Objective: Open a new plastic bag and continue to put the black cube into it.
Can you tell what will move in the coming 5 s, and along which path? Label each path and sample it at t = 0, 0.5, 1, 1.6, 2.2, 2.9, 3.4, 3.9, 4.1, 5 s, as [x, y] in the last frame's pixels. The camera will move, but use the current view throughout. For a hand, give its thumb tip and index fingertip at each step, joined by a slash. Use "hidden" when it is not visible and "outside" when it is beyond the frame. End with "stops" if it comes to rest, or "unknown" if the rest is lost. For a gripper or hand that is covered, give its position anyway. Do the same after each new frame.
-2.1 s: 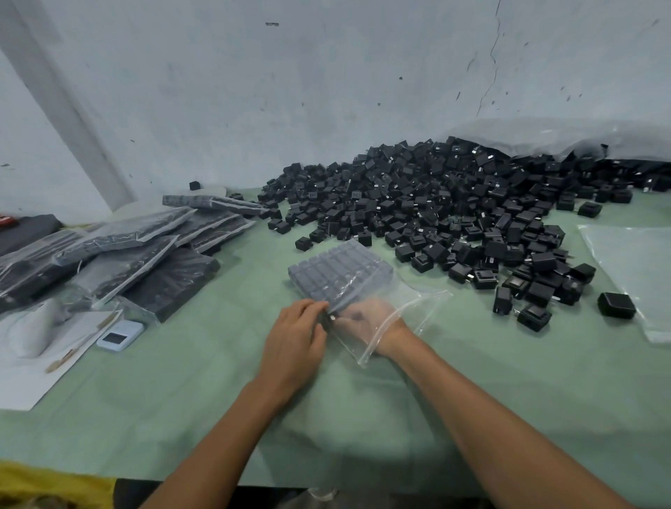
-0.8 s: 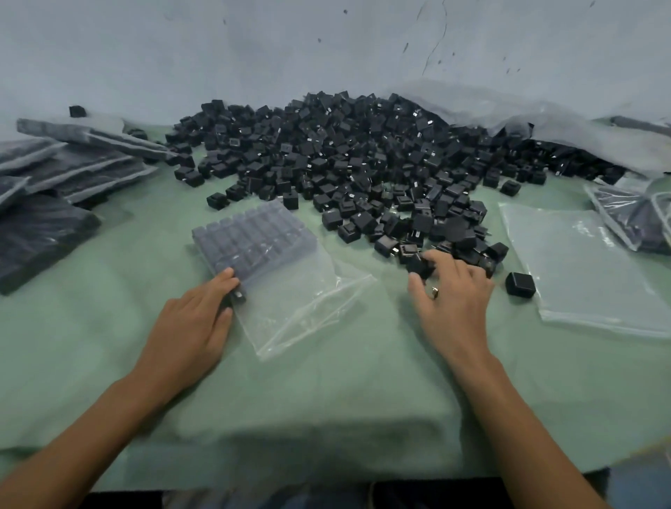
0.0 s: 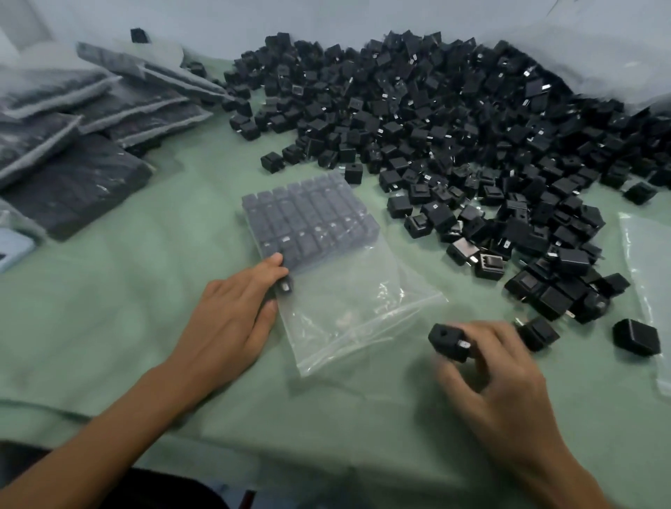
clear zip bag partly filled with black cubes: [325, 268] [322, 257] [313, 252] [312, 254] [315, 256] [319, 260] stops
black cube charger: [449, 341] [330, 306] [322, 288] [305, 278] [302, 283] hidden hidden hidden hidden hidden
black cube charger: [538, 334] [538, 334] [538, 334] [538, 334] [538, 334] [538, 334] [501, 330] [394, 351] [391, 341] [345, 296]
left hand: [270, 306]/[284, 273] [269, 302]/[278, 268] [305, 301]/[289, 265] [303, 302]/[287, 260] [299, 300]/[291, 259] [298, 300]/[305, 270] [301, 300]/[307, 270] [301, 301]/[307, 270] [302, 299]/[306, 270] [325, 327]/[303, 263]
right hand: [441, 353]/[446, 325] [335, 314]/[327, 304] [332, 306]/[322, 287] [322, 286]/[312, 269] [314, 287]/[305, 269] [487, 325]/[474, 307] [510, 325]/[492, 307] [399, 355]/[381, 326] [398, 351]/[379, 318] [339, 305]/[354, 292]

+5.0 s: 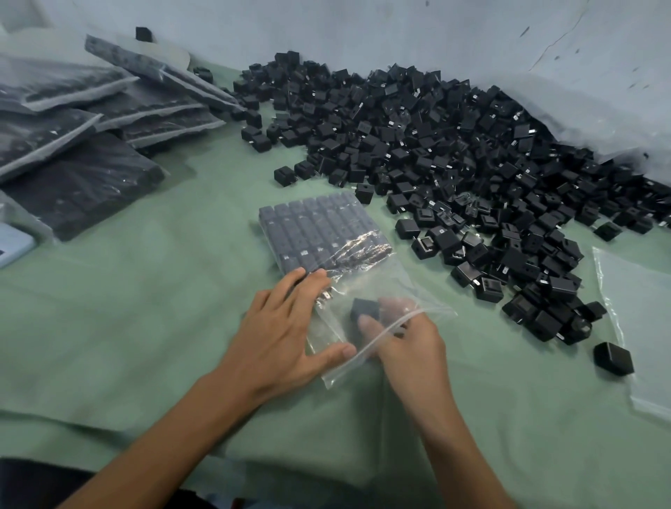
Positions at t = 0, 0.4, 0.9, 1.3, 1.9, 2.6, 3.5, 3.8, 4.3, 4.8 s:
black cube charger: [366, 312] [354, 302] [341, 284] [340, 281] [340, 279] hidden hidden hidden hidden hidden
black cube charger: [519, 309] [519, 309] [519, 309] [519, 309] [519, 309] [519, 309] [494, 305] [458, 354] [369, 298] [356, 281]
left hand: [352, 341]/[326, 278] [356, 352]/[325, 275] [346, 332]/[321, 269] [341, 326]/[331, 277] [334, 283]/[331, 267] [340, 294]/[341, 277] stops
right hand: [361, 319]/[375, 308] [355, 299]/[357, 287] [347, 300]/[352, 277] [349, 301]/[344, 277] [353, 302]/[359, 274] [369, 345]/[361, 318] [487, 314]/[499, 298] [460, 367]/[456, 344] [372, 316]/[369, 292] [352, 288]/[358, 263]

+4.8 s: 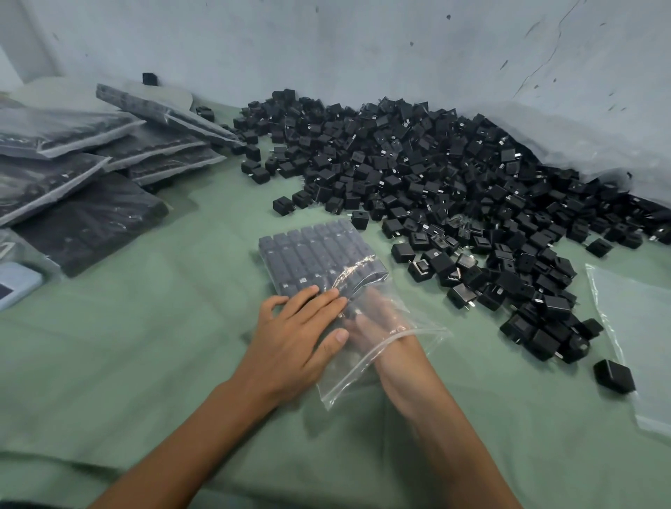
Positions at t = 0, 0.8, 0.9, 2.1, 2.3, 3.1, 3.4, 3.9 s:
black cube charger: [461, 296] [461, 296] [461, 296] [461, 296] [464, 293] [399, 379] [370, 321] [363, 307]
left hand: [338, 326]/[338, 303] [345, 308]/[352, 293] [346, 305]/[351, 288] [347, 314]/[351, 297] [348, 313]/[352, 297] [349, 312]/[352, 295] [348, 310]/[353, 294] [346, 308]/[352, 293]
right hand: [350, 315]/[356, 289] [351, 320]/[376, 288] [351, 323]/[377, 290] [473, 310]/[457, 297] [455, 314]/[440, 296] [418, 385]/[401, 361] [376, 333]/[374, 306] [355, 322]/[368, 279]

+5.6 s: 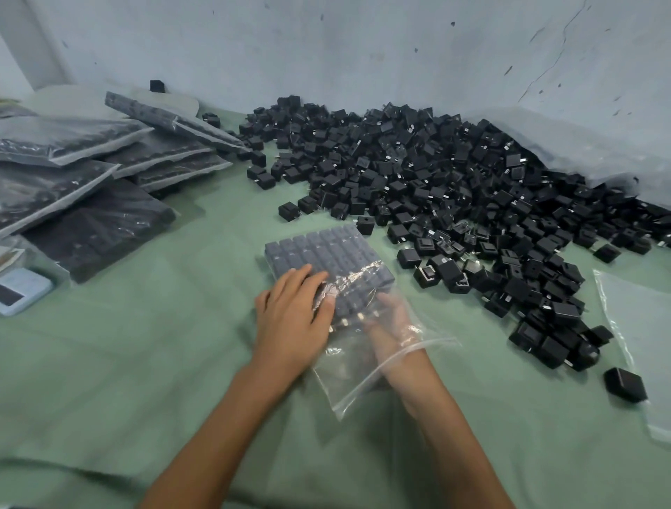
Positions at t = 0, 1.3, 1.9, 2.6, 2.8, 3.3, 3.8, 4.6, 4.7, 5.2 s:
black cube charger: [625, 385] [625, 385] [625, 385] [610, 363] [577, 356] [533, 352] [536, 353] stops
black cube charger: [551, 353] [551, 353] [551, 353] [551, 353] [541, 352] [501, 355] [483, 372] [444, 410] [448, 398] [507, 348]
black cube charger: [526, 337] [526, 337] [526, 337] [526, 337] [526, 337] [526, 337] [503, 349] [470, 388] [437, 423] [418, 374]
left hand: [327, 293]/[326, 273] [343, 309]/[321, 271] [351, 301]/[360, 288] [356, 303]/[362, 293] [357, 301]/[362, 293] [357, 302]/[362, 292] [357, 301]/[362, 290] [364, 303]/[363, 293] [366, 304]/[363, 291] [395, 340]/[383, 312]
right hand: [366, 317]/[373, 288] [361, 337]/[374, 298] [342, 326]/[355, 298] [581, 356]/[583, 338] [555, 351]/[566, 328] [538, 370]/[520, 335] [469, 360]/[470, 326] [448, 401]/[427, 382] [413, 429]/[402, 409] [408, 383]/[402, 362]

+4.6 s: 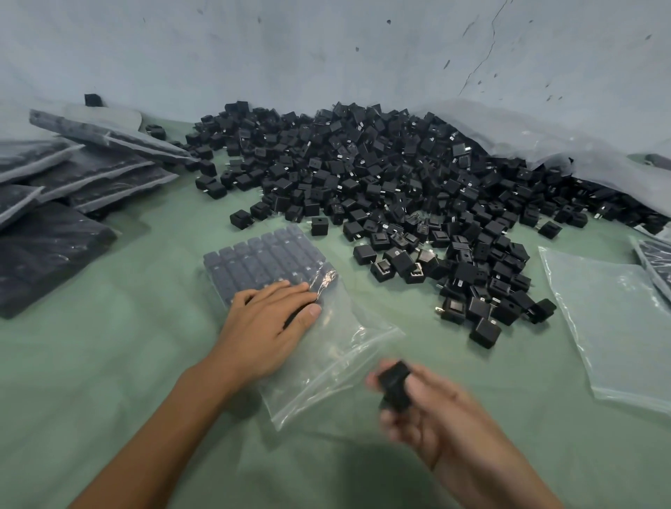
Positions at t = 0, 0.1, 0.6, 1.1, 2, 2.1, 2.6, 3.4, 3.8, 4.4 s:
clear zip bag partly filled with black cubes: [290, 315] [290, 315] [289, 313] [281, 301] [288, 311] [288, 310] [288, 316] [289, 317] [288, 309] [287, 309]
black cube charger: [396, 401] [402, 388] [458, 332] [458, 332] [458, 332] [458, 332] [458, 332] [433, 342] [438, 374] [357, 359]
black cube charger: [394, 379] [374, 417] [364, 369] [346, 340] [319, 296] [323, 298] [322, 297] [322, 297] hidden hidden
left hand: [314, 305]/[318, 294] [317, 305]/[317, 292] [343, 339]/[334, 312] [344, 337]/[339, 338] [309, 293]/[321, 273] [311, 295]/[327, 277] [312, 297]/[329, 277] [309, 295]/[328, 276] [369, 353]/[363, 311] [349, 326]/[349, 320]
right hand: [395, 392]/[377, 376] [366, 425]/[357, 406] [365, 379]/[356, 359] [332, 340]/[326, 329] [324, 313]/[310, 291] [323, 316]/[310, 285] [418, 354]/[402, 345] [451, 340]/[426, 319] [451, 339]/[411, 367] [342, 364]/[327, 346]

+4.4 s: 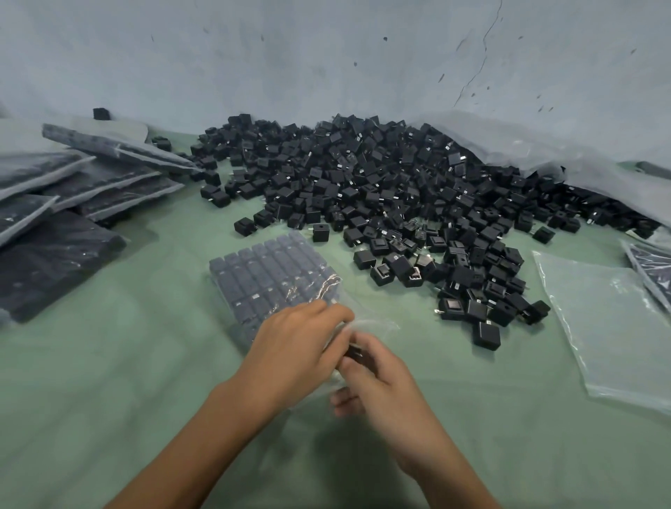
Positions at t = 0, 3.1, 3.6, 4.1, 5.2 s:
black cube charger: [401, 267] [401, 267] [394, 268] [394, 324] [281, 353]
left hand: [351, 325]/[351, 320] [376, 323]/[375, 311] [325, 407]/[307, 375] [321, 374]/[310, 375] [313, 375]/[317, 369]
right hand: [345, 363]/[330, 345] [364, 387]/[344, 372] [398, 275]/[387, 254] [398, 320]/[388, 313] [309, 373]/[288, 343]

